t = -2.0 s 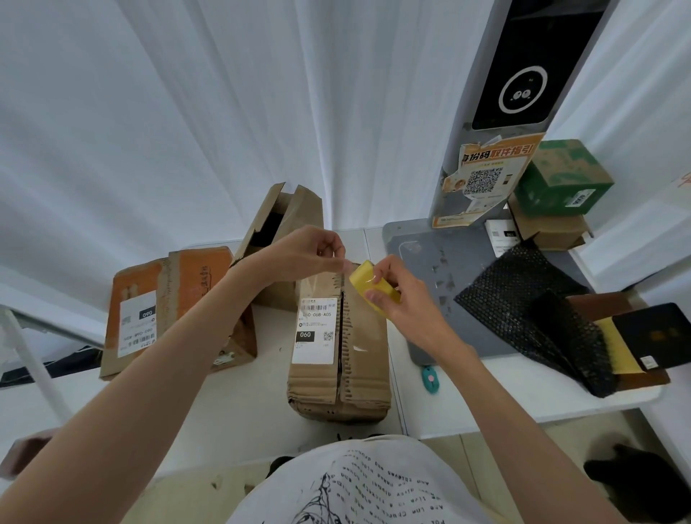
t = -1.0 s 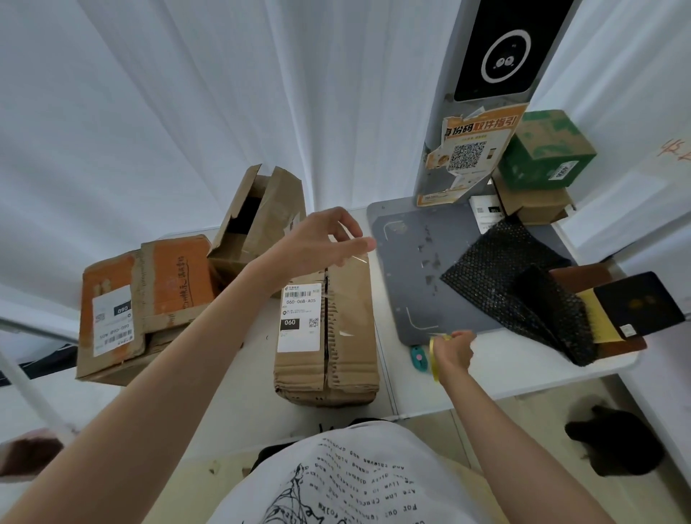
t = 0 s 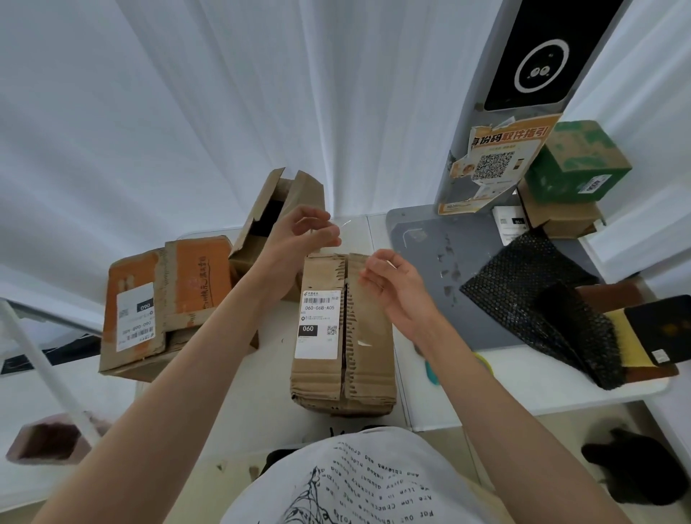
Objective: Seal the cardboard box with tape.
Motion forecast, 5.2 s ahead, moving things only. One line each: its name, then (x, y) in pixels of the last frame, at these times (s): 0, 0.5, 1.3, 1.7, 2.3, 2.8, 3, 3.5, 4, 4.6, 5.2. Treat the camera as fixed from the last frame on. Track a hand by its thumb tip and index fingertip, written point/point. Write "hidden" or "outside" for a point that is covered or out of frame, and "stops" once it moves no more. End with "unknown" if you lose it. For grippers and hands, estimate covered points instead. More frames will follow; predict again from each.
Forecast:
brown cardboard box with white label: (344, 335) (344, 335) (348, 359) (336, 352) (339, 340) (338, 342) (336, 342) (329, 346) (334, 346) stops
left hand: (338, 231)/(329, 222) (320, 251)/(315, 241) (320, 335)/(280, 292) (301, 366)/(250, 353) (291, 336)/(273, 325) (282, 335)/(276, 335) (278, 334)/(278, 334) (266, 316)/(281, 323) (291, 361)/(277, 324) (295, 363)/(274, 325) (298, 364)/(273, 330)
right hand: (367, 261)/(370, 257) (392, 263)/(393, 260) (386, 313)/(396, 303) (336, 287)/(340, 274) (333, 274)/(331, 268) (344, 271)/(344, 264) (319, 281)/(316, 275) (283, 334)/(280, 334) (292, 335)/(287, 331) (294, 333)/(289, 331) (292, 321)/(278, 314)

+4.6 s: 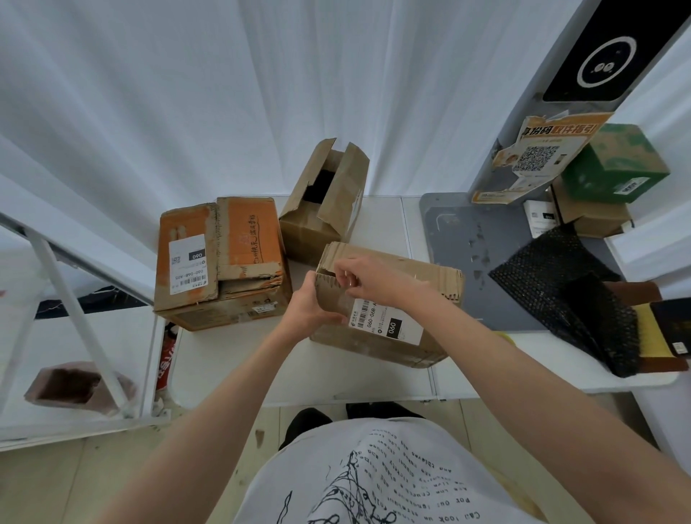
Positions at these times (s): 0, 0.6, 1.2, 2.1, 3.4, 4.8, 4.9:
brown cardboard box with white label: (385, 306) (386, 306) (385, 306) (384, 303) (384, 302) (394, 287) (394, 287)
yellow tape roll: (504, 338) (504, 338) (504, 338) (504, 338) (504, 338) (505, 340) (505, 322)
left hand: (347, 319)/(327, 283) (347, 321)/(324, 287) (350, 297)/(328, 286) (351, 285)/(356, 277) (349, 303)/(350, 285) (389, 326)/(369, 271) (392, 326)/(369, 271)
right hand: (349, 291)/(347, 287) (349, 278)/(337, 271) (348, 275)/(339, 254) (364, 281)/(361, 286) (353, 283)/(353, 289) (491, 352)/(496, 355) (494, 341)/(498, 341)

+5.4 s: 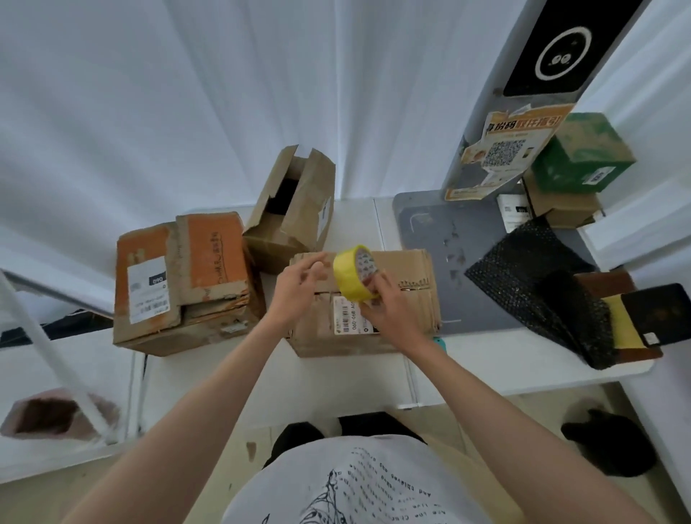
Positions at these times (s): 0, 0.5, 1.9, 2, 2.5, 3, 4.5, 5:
yellow tape roll: (355, 272) (345, 279) (322, 281) (321, 279) (319, 278) (321, 277) (392, 275) (386, 279)
left hand: (319, 264)/(326, 253) (320, 272)/(321, 267) (270, 290)/(271, 290) (271, 291)/(272, 291) (286, 299)/(292, 300) (279, 296)/(283, 293) (333, 325)/(300, 276) (331, 321)/(309, 278)
right hand: (360, 304)/(366, 295) (356, 304)/(357, 292) (341, 287)/(341, 274) (338, 284)/(339, 272) (334, 285)/(333, 268) (336, 287)/(338, 263) (404, 274)/(394, 257) (393, 283)/(381, 266)

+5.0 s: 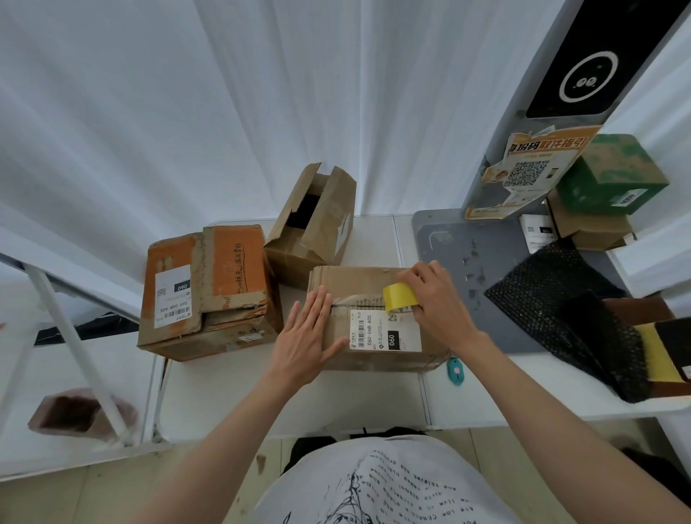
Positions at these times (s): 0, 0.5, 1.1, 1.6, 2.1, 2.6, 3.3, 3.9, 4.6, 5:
yellow tape roll: (402, 296) (398, 301) (409, 294) (406, 295) (403, 296) (404, 295) (448, 297) (461, 298) (473, 301) (465, 295)
left hand: (346, 336)/(326, 292) (360, 335)/(337, 290) (387, 340)/(363, 293) (406, 357)/(374, 294) (399, 353)/(368, 290) (397, 353)/(372, 292) (384, 351)/(367, 291) (384, 353)/(371, 291) (412, 350)/(388, 289) (413, 343)/(390, 289)
right hand: (410, 301)/(398, 283) (399, 304)/(390, 285) (421, 301)/(414, 274) (420, 295)/(421, 285) (422, 296)/(413, 279) (423, 292)/(415, 280) (467, 302)/(461, 282) (468, 305)/(467, 283) (489, 309)/(486, 291) (476, 298)/(476, 281)

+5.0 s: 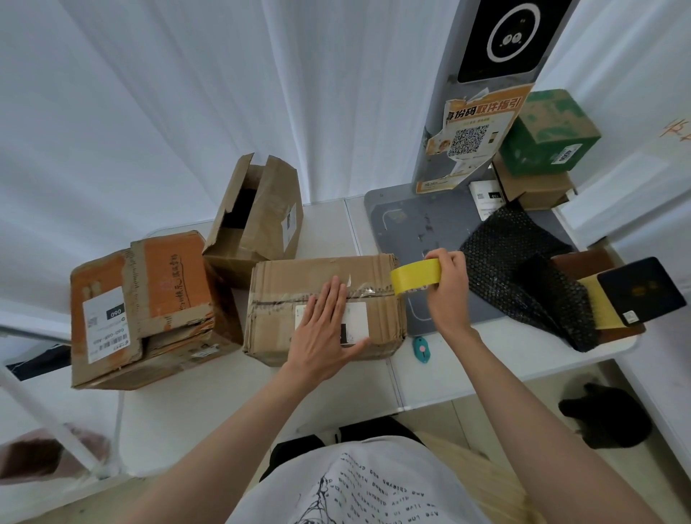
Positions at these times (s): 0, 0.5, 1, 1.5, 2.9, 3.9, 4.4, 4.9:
yellow tape roll: (417, 277) (413, 279) (416, 279) (423, 284) (434, 299) (429, 299) stops
small teal box cutter: (421, 348) (421, 348) (421, 348) (421, 348) (421, 348) (423, 342) (434, 313) (444, 303)
left hand: (369, 335)/(340, 282) (370, 337)/(351, 285) (390, 331)/(369, 282) (409, 349)/(380, 281) (404, 341)/(387, 284) (419, 278)/(419, 273) (428, 290)/(427, 288) (432, 290)/(430, 287)
right hand: (428, 278)/(426, 261) (427, 281)/(426, 265) (432, 283)/(429, 256) (420, 289)/(426, 276) (435, 304)/(437, 296) (422, 349)/(426, 343) (429, 319)/(425, 309) (433, 312)/(436, 304)

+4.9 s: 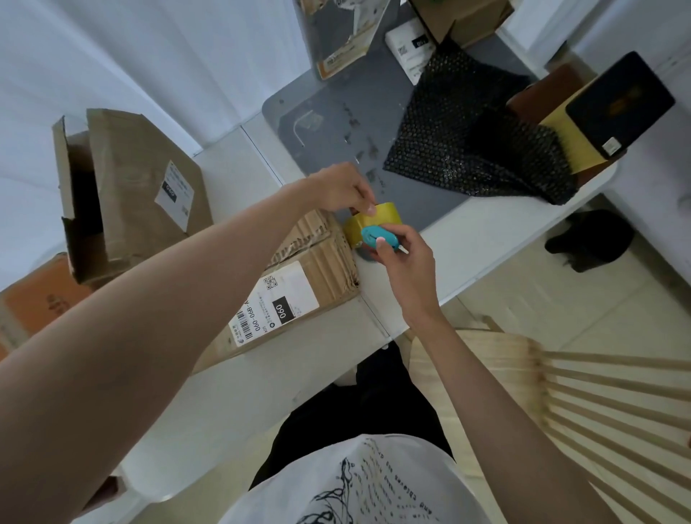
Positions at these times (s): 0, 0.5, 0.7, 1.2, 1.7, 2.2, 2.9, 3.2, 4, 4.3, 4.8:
yellow tape roll: (373, 221) (370, 220) (374, 220) (372, 223) (378, 215) (382, 205) (383, 204) (385, 200) (308, 194) (287, 210) (278, 222)
small teal box cutter: (380, 238) (366, 224) (362, 226) (384, 273) (399, 278) stops
left hand: (373, 210)/(372, 205) (377, 205)/(379, 205) (369, 200)/(380, 205) (377, 209)/(376, 205) (378, 206)/(378, 200) (378, 199)/(377, 191) (381, 200)/(380, 191) (379, 196)/(380, 185) (322, 204)/(294, 146) (300, 212)/(275, 163) (221, 185)/(233, 194)
right hand: (380, 240)/(380, 230) (359, 223)/(370, 220) (355, 223)/(365, 219) (376, 273)/(383, 271) (392, 258)/(410, 235) (367, 216)/(366, 235) (335, 234)/(345, 246) (361, 239)/(378, 249) (313, 237)/(309, 221) (294, 246)/(290, 233) (281, 235)/(287, 230)

